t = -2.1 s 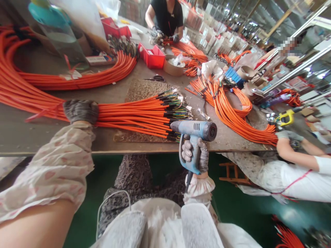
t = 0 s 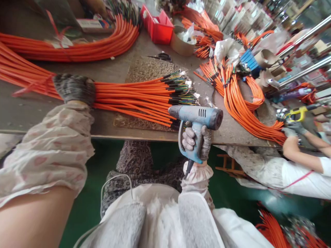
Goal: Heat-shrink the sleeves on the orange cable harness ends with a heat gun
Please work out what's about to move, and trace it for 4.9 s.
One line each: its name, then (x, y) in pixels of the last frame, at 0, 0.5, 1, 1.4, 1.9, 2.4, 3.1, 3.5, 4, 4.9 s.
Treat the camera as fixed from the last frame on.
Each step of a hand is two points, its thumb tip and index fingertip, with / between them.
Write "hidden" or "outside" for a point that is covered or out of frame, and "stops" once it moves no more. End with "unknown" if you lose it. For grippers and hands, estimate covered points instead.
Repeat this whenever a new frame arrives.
blue heat gun: (197, 121) (204, 125) (201, 123) (206, 125) (206, 125) (204, 124) (209, 126) (207, 125) (204, 124) (208, 119)
left hand: (91, 82)/(89, 82) (92, 83)/(90, 83) (91, 83)/(89, 82) (91, 83)/(89, 81) (92, 81)/(91, 84) (68, 72)/(86, 86) (91, 83)/(87, 81) (87, 76)/(90, 86) unknown
right hand: (209, 136)/(200, 119) (209, 135)/(201, 121) (206, 132)/(198, 121) (212, 133)/(198, 128) (211, 132)/(197, 127) (211, 132)/(197, 127) (214, 133)/(205, 128) (213, 133)/(204, 126) (208, 132)/(197, 127) (215, 129)/(205, 115)

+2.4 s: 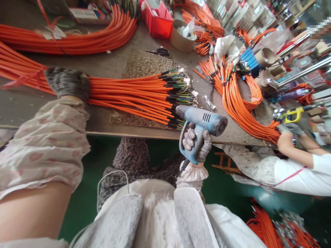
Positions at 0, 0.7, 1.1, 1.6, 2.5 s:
blue heat gun: (200, 123) (205, 125) (203, 124) (201, 123) (205, 118)
left hand: (59, 65)/(79, 80) (86, 77)/(82, 75) (81, 70)/(85, 81) unknown
right hand: (207, 131)/(193, 126) (210, 132)/(201, 127) (209, 132)/(200, 125) (204, 131)/(194, 126) (212, 128)/(202, 114)

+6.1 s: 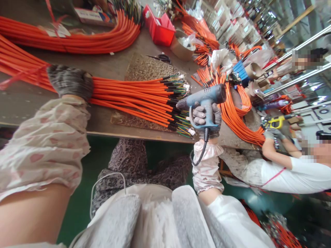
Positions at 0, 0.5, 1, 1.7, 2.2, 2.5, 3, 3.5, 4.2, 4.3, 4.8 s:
blue heat gun: hidden hidden (209, 103) (210, 107) (213, 109) (215, 110) (210, 104) (206, 102) (207, 124) (206, 122) (209, 119)
orange cable harness bundle: (102, 92) (102, 92) (102, 92) (95, 91) (100, 90) (101, 91) (105, 90) (104, 91) stops
left hand: (88, 78)/(81, 75) (90, 78)/(84, 75) (87, 78)/(80, 75) (130, 95)/(129, 90) (166, 111)/(165, 108) (167, 113)/(165, 111) (166, 110)/(167, 112) (167, 112)/(168, 108) (164, 110)/(165, 106) (162, 109)/(162, 106) (159, 113)/(159, 113)

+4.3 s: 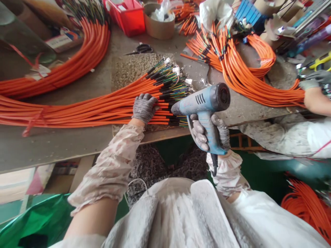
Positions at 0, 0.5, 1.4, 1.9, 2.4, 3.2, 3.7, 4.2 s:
blue heat gun: (203, 107) (205, 102) (217, 106) (213, 103) (206, 99) (243, 100) (239, 101) (242, 98)
orange cable harness bundle: (94, 111) (95, 111) (96, 112) (95, 111) (95, 111) (100, 111) (101, 112) (104, 111)
left hand: (158, 105)/(157, 102) (156, 111)/(156, 110) (142, 120)/(132, 132) (143, 119)/(133, 131) (142, 120)/(137, 129) (172, 111)/(170, 107) (171, 110)/(170, 108) (185, 111)/(181, 112)
right hand: (214, 115)/(194, 117) (218, 110)/(196, 113) (231, 112)/(207, 117) (223, 111)/(202, 114) (215, 108)/(195, 110) (260, 117)/(231, 111) (255, 117)/(229, 108) (258, 115)/(232, 108)

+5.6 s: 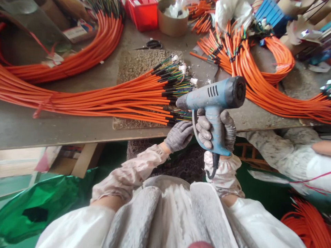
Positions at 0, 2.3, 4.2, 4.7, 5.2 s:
blue heat gun: (213, 101) hidden hidden (202, 105) (189, 97)
orange cable harness bundle: hidden (140, 103) (98, 100) stops

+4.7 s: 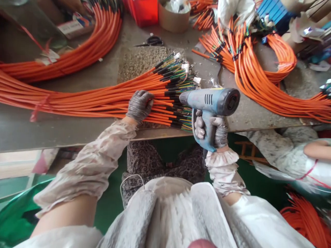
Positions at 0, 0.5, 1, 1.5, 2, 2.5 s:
blue heat gun: (208, 106) (197, 98) (189, 91) (186, 88) (188, 86) (187, 83)
left hand: (152, 100)/(155, 99) (153, 100)/(155, 93) (148, 96)/(146, 83) (148, 97)/(147, 83) stops
right hand: (211, 119)/(200, 113) (200, 113)/(189, 107) (195, 102)/(183, 100) (194, 98)/(182, 98) (197, 95)/(183, 96) (195, 91)/(182, 92)

